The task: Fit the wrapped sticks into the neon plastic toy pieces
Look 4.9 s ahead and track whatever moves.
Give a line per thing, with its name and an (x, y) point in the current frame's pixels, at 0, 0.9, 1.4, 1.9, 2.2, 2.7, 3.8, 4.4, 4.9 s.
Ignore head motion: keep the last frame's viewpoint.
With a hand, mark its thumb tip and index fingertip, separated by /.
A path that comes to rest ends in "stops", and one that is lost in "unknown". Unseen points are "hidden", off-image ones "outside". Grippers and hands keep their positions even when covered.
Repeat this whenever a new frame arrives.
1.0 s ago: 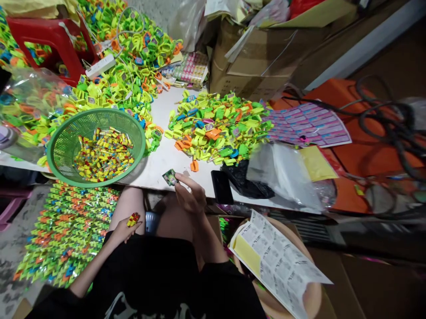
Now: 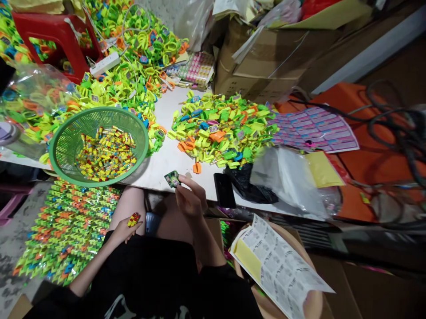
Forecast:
bunch of yellow-red wrapped sticks: (134, 219) hidden hidden (132, 220) (133, 219) (141, 188) (143, 196) (141, 200) (142, 212)
small dark green printed packet: (173, 179) (106, 140) hidden hidden hidden hidden hidden hidden hidden
green plastic toy piece: hidden hidden hidden (157, 138) (165, 136) (159, 177) (165, 201) (162, 205) (156, 213)
right hand: (175, 190)/(179, 189) (104, 136)/(103, 135) (154, 134)/(159, 129) (152, 140)/(156, 135) (160, 139)/(164, 132) (158, 185)/(158, 175) (157, 205)/(158, 200) (154, 210)/(150, 200) (152, 216)/(148, 212)

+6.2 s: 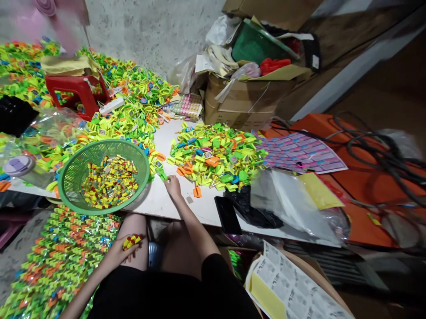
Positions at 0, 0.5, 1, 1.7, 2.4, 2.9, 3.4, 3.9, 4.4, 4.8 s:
bunch of yellow-red wrapped sticks: (131, 241) (138, 221) (142, 217) (142, 235) (132, 238) (135, 241) (138, 217) (138, 212) (138, 212) (141, 217)
green plastic toy piece: (162, 175) (170, 198) (163, 218) (162, 233) hidden hidden hidden hidden hidden hidden
green plastic toy piece: hidden (163, 177) (163, 177) (163, 177) (163, 177) (162, 180) (162, 206) (163, 210) (161, 206) (161, 211)
left hand: (139, 245)/(139, 242) (147, 225)/(144, 221) (150, 221)/(146, 219) (146, 236)/(152, 233) (139, 237)/(141, 234) (143, 243)/(142, 247) (149, 220)/(147, 213) (149, 215)/(148, 209) (147, 216)/(148, 209) (150, 219)/(151, 213)
right hand: (164, 179)/(165, 179) (166, 200)/(168, 202) (155, 221)/(158, 215) (154, 239)/(156, 238) (185, 183)/(187, 173) (163, 185)/(162, 185) (158, 203)/(158, 203) (158, 216)/(154, 204) (157, 214)/(151, 206) (155, 217)/(152, 212)

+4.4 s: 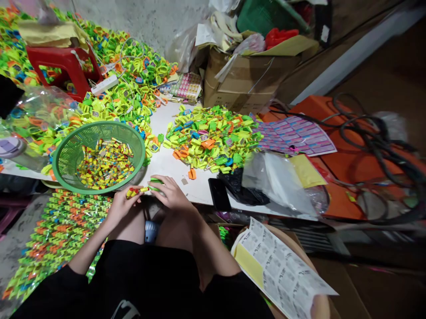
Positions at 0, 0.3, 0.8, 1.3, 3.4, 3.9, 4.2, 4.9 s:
bunch of yellow-red wrapped sticks: (134, 191) (136, 196) (136, 201) (135, 202) (131, 207) (138, 200) (138, 196) (140, 197)
orange plastic toy piece: (155, 140) (155, 140) (155, 140) (155, 140) hidden (155, 170) (158, 182) (158, 186)
left hand: (142, 194)/(143, 189) (145, 197)/(146, 192) (145, 202)/(145, 201) (142, 202)/(142, 203) (137, 203)/(138, 209) (144, 199)/(146, 198) (149, 197)/(149, 193) (152, 197)/(153, 200)

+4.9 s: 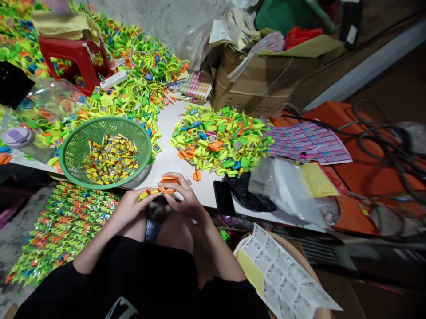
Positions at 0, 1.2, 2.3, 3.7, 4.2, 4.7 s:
bunch of yellow-red wrapped sticks: (145, 194) (125, 207) (129, 209) (147, 201) hidden hidden
orange plastic toy piece: (168, 185) (250, 129) stops
green plastic toy piece: hidden hidden (173, 172) (158, 203) (171, 212) hidden
left hand: (157, 195)/(158, 199) (131, 207)/(133, 209) (136, 207)/(137, 208) (148, 202)/(152, 202) (125, 215)/(128, 214) (117, 228)/(118, 227)
right hand: (166, 193)/(158, 186) (212, 167)/(218, 158) (169, 173)/(172, 176) (148, 205)/(153, 202) (169, 219)/(167, 217) (193, 183)/(194, 177)

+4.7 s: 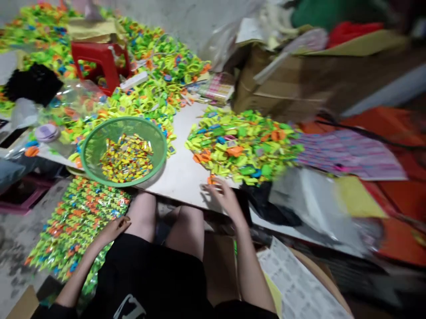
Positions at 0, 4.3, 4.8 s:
black perforated plastic grid: hidden (198, 225) (196, 214)
left hand: (131, 223)/(131, 222) (190, 232)/(189, 225) (191, 220)/(189, 214)
right hand: (211, 186)/(211, 180) (202, 237)/(196, 235) (283, 294)/(287, 297)

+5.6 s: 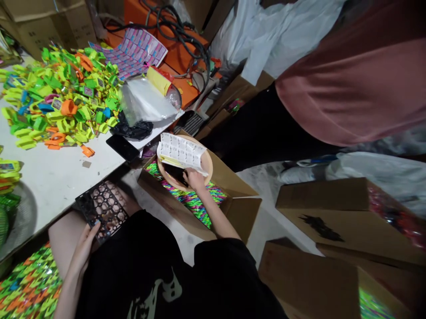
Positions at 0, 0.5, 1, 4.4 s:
black perforated plastic grid: (102, 210) (102, 204) (96, 198) hidden
black perforated plastic grid: (186, 177) (130, 185) (99, 192) outside
left hand: (101, 221)/(102, 216) (102, 217)/(107, 208) (82, 211)/(94, 201) unknown
right hand: (186, 173)/(186, 173) (149, 183)/(150, 185) (119, 201)/(122, 198) unknown

